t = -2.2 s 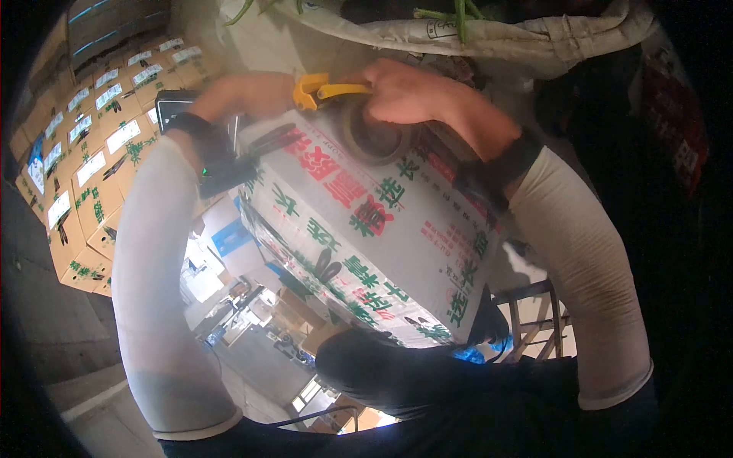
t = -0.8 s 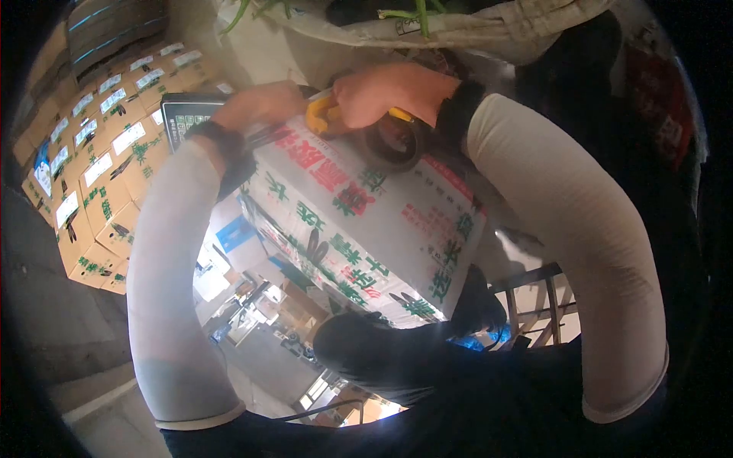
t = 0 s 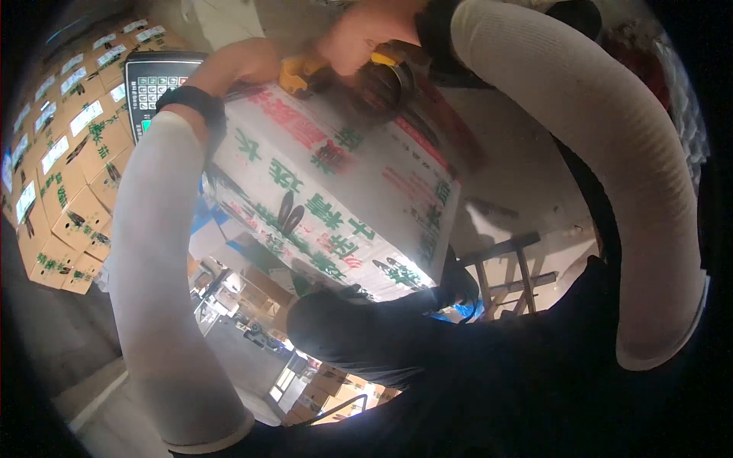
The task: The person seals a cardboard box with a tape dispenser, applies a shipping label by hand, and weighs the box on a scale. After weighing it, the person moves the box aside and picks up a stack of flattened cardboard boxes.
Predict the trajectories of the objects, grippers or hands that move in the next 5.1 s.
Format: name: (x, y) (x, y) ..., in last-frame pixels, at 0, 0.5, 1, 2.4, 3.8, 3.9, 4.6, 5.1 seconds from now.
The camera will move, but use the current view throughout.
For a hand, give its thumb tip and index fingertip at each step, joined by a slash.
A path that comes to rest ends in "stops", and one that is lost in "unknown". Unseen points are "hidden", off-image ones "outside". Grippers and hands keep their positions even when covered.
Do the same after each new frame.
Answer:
yellow tape dispenser: (312, 71) (317, 72) (315, 72) (339, 76) (333, 78) (334, 77) (329, 79) (340, 76)
roll of clear packing tape: (376, 87) (382, 93) (377, 93) (385, 116) (395, 112) (398, 112) (383, 117) (388, 125)
left hand: (277, 70)/(269, 70) (276, 65)/(268, 67) (279, 62)/(270, 62) (290, 65)/(280, 62) (381, 149)/(378, 144) (385, 148)/(382, 141) (291, 70)/(262, 74) (288, 66)/(266, 67)
right hand: (370, 75)/(349, 70) (352, 87)/(346, 74) (365, 82)/(374, 77) (382, 107)/(365, 68) (372, 101)/(365, 77) (368, 95)/(367, 74) (328, 89)/(369, 84) (345, 93)/(380, 73)

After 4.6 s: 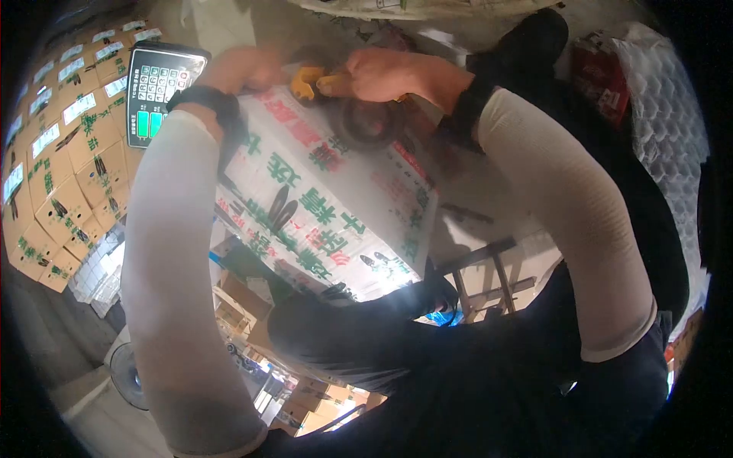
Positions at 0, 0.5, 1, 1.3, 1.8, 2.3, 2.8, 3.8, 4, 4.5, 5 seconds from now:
yellow tape dispenser: (322, 82) (332, 81) (329, 80) (334, 77) (335, 85) (329, 86) (341, 88) (365, 80) (329, 86) (327, 80) (324, 77)
roll of clear packing tape: (369, 119) (373, 126) (369, 122) (375, 122) (375, 127) (372, 126) (377, 133) (380, 118) (378, 118) (381, 110) (378, 99)
left hand: (286, 75)/(258, 78) (282, 73)/(261, 72) (281, 69)/(268, 69) (280, 68)/(267, 70) (285, 74)/(268, 72) (290, 76)/(274, 73) (291, 71)/(272, 68) (348, 122)/(332, 118) (382, 165)/(375, 158) (392, 150)/(386, 143) (394, 137)/(390, 129)
right hand: (322, 90)/(356, 90) (336, 95)/(367, 81) (379, 120)/(342, 83) (385, 117)/(344, 81) (380, 123)/(340, 77) (383, 125)/(338, 82) (383, 128)/(351, 84) (368, 110)/(354, 84) (367, 115)/(350, 83) (362, 100)/(354, 72) (356, 75)/(357, 61)

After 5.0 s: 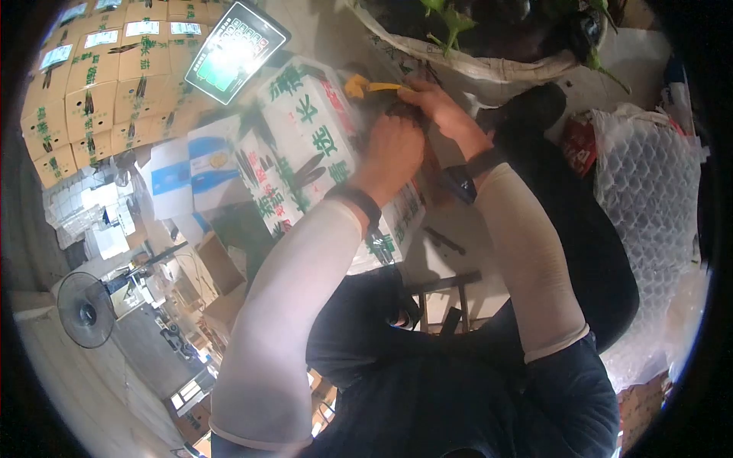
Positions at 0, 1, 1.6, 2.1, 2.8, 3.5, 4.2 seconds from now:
yellow tape dispenser: (372, 87) (372, 90) (371, 86) (374, 84) (366, 80) (360, 78) (358, 79)
roll of clear packing tape: (405, 116) (402, 122) (406, 116) (408, 114) (402, 114) (404, 105) (402, 99)
left hand: (409, 146)/(407, 141) (411, 149)/(400, 139) (424, 129)/(380, 98) (426, 130)/(377, 108) (395, 138)/(389, 123) (383, 90)/(374, 98) (373, 92)/(376, 89)
right hand: (397, 93)/(398, 85) (385, 104)/(403, 105) (384, 95)/(398, 103) (390, 96)/(403, 103) (391, 85)/(398, 94) (378, 75)/(389, 91) (375, 78)/(383, 80)

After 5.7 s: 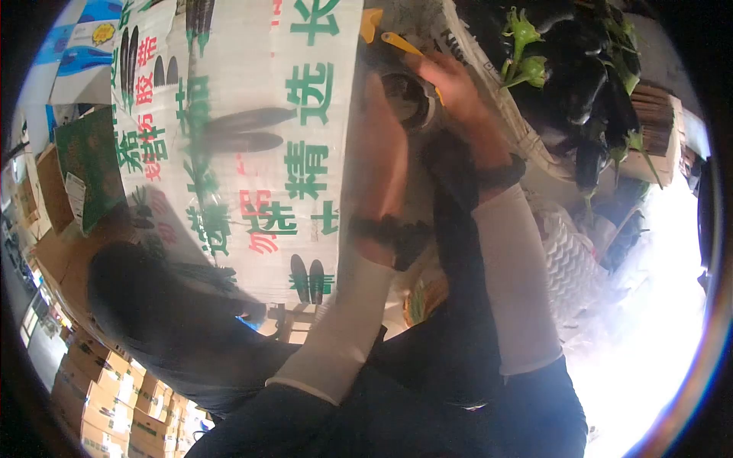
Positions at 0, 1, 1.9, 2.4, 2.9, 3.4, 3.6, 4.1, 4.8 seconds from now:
yellow tape dispenser: (388, 38) (391, 43) (416, 37) (407, 28) (421, 46) (417, 84) (408, 143) (416, 153) (426, 167)
roll of clear packing tape: (403, 101) (390, 106) (392, 105) (390, 122) (385, 129) (395, 128) (394, 131) (402, 130) (369, 135)
left hand: (378, 78)/(371, 81) (369, 94)/(363, 94) (373, 99)/(359, 93) (375, 118)/(355, 115) (378, 130)/(364, 121) (387, 132)/(375, 126) (386, 136)/(369, 126) (424, 170)/(405, 148) (385, 14)/outside
right hand: (411, 59)/(403, 62) (417, 69)/(420, 63) (424, 68)/(421, 57) (422, 61)/(422, 46) (430, 71)/(430, 53) (427, 121)/(424, 105) (427, 146)/(423, 127) (406, 134)/(406, 92) (378, 131)/(376, 84)

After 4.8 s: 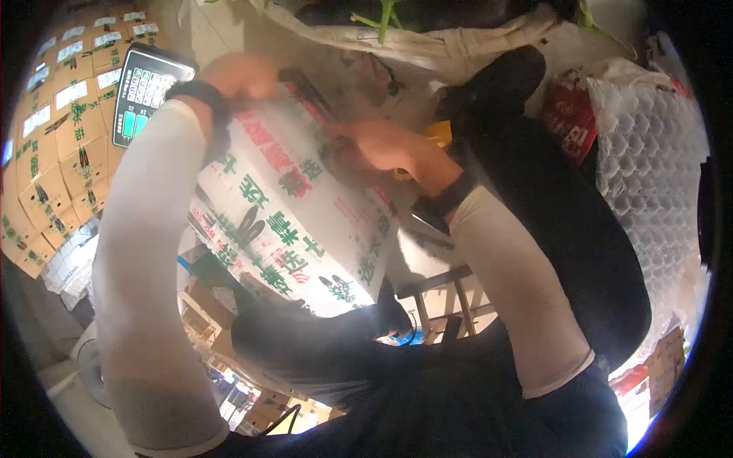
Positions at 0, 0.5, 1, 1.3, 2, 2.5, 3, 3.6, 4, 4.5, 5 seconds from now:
roll of clear packing tape: (353, 160) (350, 155) (364, 177) (373, 190) (392, 220) (417, 195) (414, 219) (411, 245) (410, 266) (392, 274) (383, 274)
left hand: (278, 91)/(253, 89) (267, 91)/(247, 91) (269, 90)/(251, 87) (262, 85)/(258, 83) (270, 88)/(255, 82) (272, 84)/(260, 76) (372, 278)/(365, 252) (370, 260)/(357, 236) (373, 261)/(353, 239) (372, 253)/(372, 219) (385, 260)/(373, 214)
right hand: (355, 154)/(327, 125) (346, 145)/(327, 135) (347, 163)/(340, 145) (379, 186)/(364, 153) (406, 228)/(421, 198) (433, 190)/(436, 170) (417, 200)/(420, 179) (413, 243)/(415, 235) (412, 263)/(415, 250) (394, 270)/(397, 257) (383, 272)/(388, 259)

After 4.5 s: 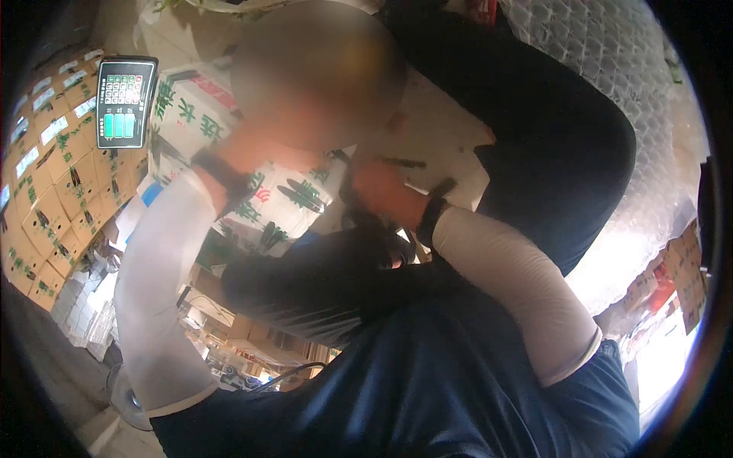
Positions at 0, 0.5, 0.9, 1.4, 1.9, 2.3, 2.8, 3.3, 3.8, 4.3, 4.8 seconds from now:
white cardboard box with green and red print: (250, 169) (250, 169) (250, 169) (250, 169) (250, 169) (250, 169) (245, 157) (251, 165) (273, 159) stops
roll of clear packing tape: (361, 192) (353, 196) (354, 185) (354, 179) (353, 178) (352, 179) (357, 182) (295, 61) (300, 49) (308, 65) (346, 101)
left hand: (325, 162)/(322, 136) (340, 167)/(324, 134) (284, 111)/(259, 91) (243, 84)/(229, 71) (309, 123)/(297, 99) (313, 134)/(319, 125) (156, 171)/(160, 168) (210, 232)/(215, 231) (199, 112)/(182, 93) (250, 67)/(261, 59) (244, 59)/(269, 58)
right hand: (361, 187)/(362, 175) (352, 192)/(355, 180) (355, 184)/(359, 175) (357, 176)/(358, 163) (353, 173)/(355, 165) (345, 175)/(345, 168) (352, 167)/(356, 163) (308, 86)/(310, 80) (302, 56)/(288, 41) (318, 63)/(294, 44) (357, 104)/(350, 95)

